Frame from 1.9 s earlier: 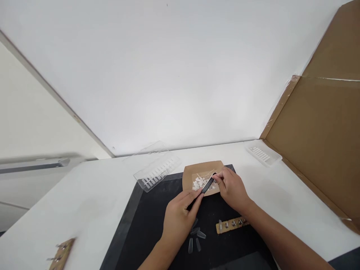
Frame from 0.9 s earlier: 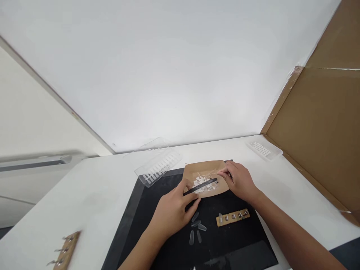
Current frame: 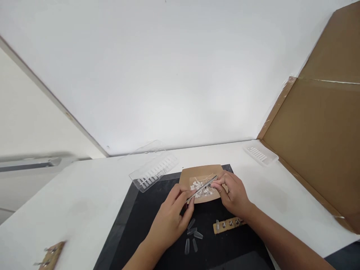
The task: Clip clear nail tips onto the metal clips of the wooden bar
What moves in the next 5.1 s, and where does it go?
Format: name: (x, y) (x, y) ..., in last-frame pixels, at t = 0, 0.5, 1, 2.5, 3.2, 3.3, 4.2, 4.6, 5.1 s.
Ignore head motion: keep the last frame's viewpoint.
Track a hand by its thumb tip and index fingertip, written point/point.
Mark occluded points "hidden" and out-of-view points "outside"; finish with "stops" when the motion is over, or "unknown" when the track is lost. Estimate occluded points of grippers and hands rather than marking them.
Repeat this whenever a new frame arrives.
black nail file: (201, 188) (198, 190) (196, 189) (194, 191) (193, 185) (195, 185) (196, 180) (198, 193) (198, 187)
clear nail tip: (211, 184) (214, 179) (205, 180) (200, 182) (205, 176) (211, 174) (214, 175) (212, 176) (209, 177)
left hand: (192, 198)/(199, 192) (195, 195)/(197, 193) (197, 193)/(195, 190) (195, 194)/(195, 191) (190, 192)/(193, 190) (190, 192)/(194, 189) (189, 194)/(192, 177) (194, 197)/(196, 193) (194, 196)/(198, 198)
right hand: (214, 183)/(217, 189) (216, 179)/(218, 185) (207, 178)/(210, 185) (203, 177)/(208, 186) (207, 175)/(211, 183) (211, 173)/(214, 180) (216, 174)/(219, 180) (213, 175)/(216, 181) (211, 176)/(215, 183)

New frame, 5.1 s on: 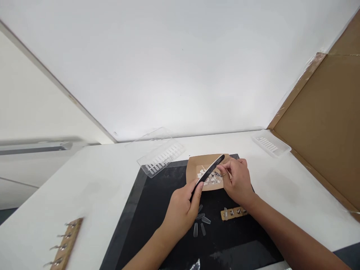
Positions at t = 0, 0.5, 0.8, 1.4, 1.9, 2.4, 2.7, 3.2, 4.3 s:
black nail file: (206, 175) (207, 174) (207, 174) (205, 173) (205, 170) (199, 169) (190, 166) (177, 168) hidden
clear nail tip: (218, 166) (213, 167) (213, 167) (210, 163) (212, 164) (217, 167) (225, 164) (217, 180) (213, 195)
left hand: (202, 184)/(206, 186) (203, 185)/(201, 201) (203, 185)/(201, 202) (202, 183)/(200, 200) (199, 183)/(201, 198) (194, 180)/(198, 185) (184, 174)/(186, 174) (174, 174)/(173, 180) (214, 196)/(216, 192)
right hand: (220, 165)/(223, 172) (215, 165)/(220, 174) (215, 163)/(220, 172) (211, 166)/(216, 174) (212, 165)/(217, 174) (218, 165)/(222, 173) (225, 162)/(230, 171) (218, 178)/(227, 184) (214, 195)/(227, 205)

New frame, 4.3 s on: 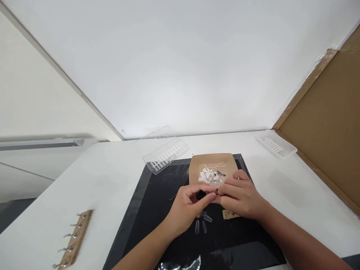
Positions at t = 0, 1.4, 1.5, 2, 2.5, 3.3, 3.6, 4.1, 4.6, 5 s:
clear nail tip: (215, 194) (213, 191) (212, 191) (213, 191) (212, 192) (211, 189) (212, 188) (222, 195) (235, 208) (234, 209)
left hand: (215, 194)/(218, 191) (213, 188)/(213, 191) (212, 189)/(213, 191) (213, 190)/(213, 192) (212, 189)/(211, 199) (212, 190)/(210, 194) (213, 190)/(212, 194) (214, 193)/(214, 195) (219, 206)/(222, 207) (219, 205)/(220, 207)
right hand: (216, 193)/(228, 204) (210, 201)/(215, 190) (209, 201)/(214, 189) (209, 200)/(216, 192) (209, 202)/(216, 196) (209, 201)/(212, 192) (208, 201)/(213, 191) (218, 208)/(223, 195) (231, 220)/(237, 206) (230, 220)/(236, 206)

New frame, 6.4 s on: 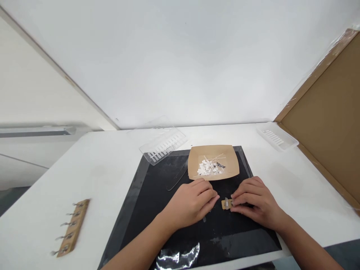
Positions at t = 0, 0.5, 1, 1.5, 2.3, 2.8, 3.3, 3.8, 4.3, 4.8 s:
clear nail tip: hidden hidden hidden hidden (200, 202) (200, 202) (201, 199) (199, 202) (209, 184) (188, 171)
left hand: (216, 196)/(214, 199) (219, 200)/(220, 199) (225, 211)/(228, 207) (210, 196)/(209, 195) (205, 194)/(201, 194) (198, 196)/(196, 194) (200, 201)/(203, 195) (198, 201)/(199, 204) (208, 185)/(207, 184) (193, 171)/(186, 175)
right hand: (233, 208)/(235, 205) (233, 204)/(237, 208) (233, 205)/(235, 207) (232, 205)/(233, 205) (227, 208)/(228, 198) (231, 207)/(231, 196) (232, 209)/(232, 197) (235, 206)/(235, 191) (221, 185)/(211, 179) (194, 180)/(185, 171)

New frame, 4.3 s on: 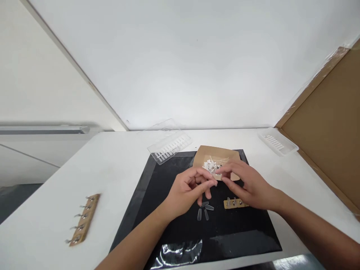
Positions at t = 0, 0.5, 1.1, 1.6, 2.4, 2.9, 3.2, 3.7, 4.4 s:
black nail file: hidden hidden hidden (187, 162) (183, 166) (193, 152) (205, 158) (203, 161) (203, 158)
clear nail tip: (215, 178) (199, 165) (201, 164) (220, 143) (223, 144) (221, 147) (215, 151) (208, 158) (208, 151)
left hand: (213, 182)/(211, 182) (200, 169)/(192, 173) (201, 168)/(205, 170) (184, 162)/(183, 163) (176, 171)/(176, 173) (187, 161)/(186, 157) (200, 166)/(199, 168) (202, 168)/(203, 172) (201, 167)/(202, 174)
right hand: (224, 183)/(216, 177) (201, 175)/(193, 168) (201, 166)/(204, 166) (220, 143)/(222, 148) (225, 144)/(226, 150) (222, 148)/(224, 154) (217, 152)/(218, 157) (210, 155)/(212, 162) (209, 154)/(211, 160)

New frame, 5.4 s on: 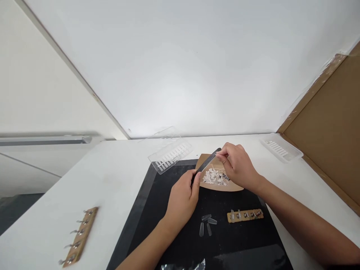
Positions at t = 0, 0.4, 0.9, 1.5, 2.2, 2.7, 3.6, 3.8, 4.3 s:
clear nail tip: (217, 154) (213, 157) (209, 162) (211, 159) (212, 159) (208, 161) (210, 162) (214, 156) (211, 158)
left hand: (199, 173)/(202, 176) (204, 174)/(205, 183) (204, 174)/(203, 186) (202, 174)/(201, 181) (202, 175)/(200, 188) (201, 171)/(197, 186) (198, 173)/(198, 186) (200, 175)/(199, 188) (202, 176)/(201, 190)
right hand: (219, 153)/(222, 159) (215, 157)/(217, 162) (211, 159)/(213, 165) (213, 158)/(216, 164) (212, 161)/(215, 167) (209, 164)/(212, 170) (214, 160)/(217, 166) (215, 154)/(221, 160) (213, 158)/(217, 165)

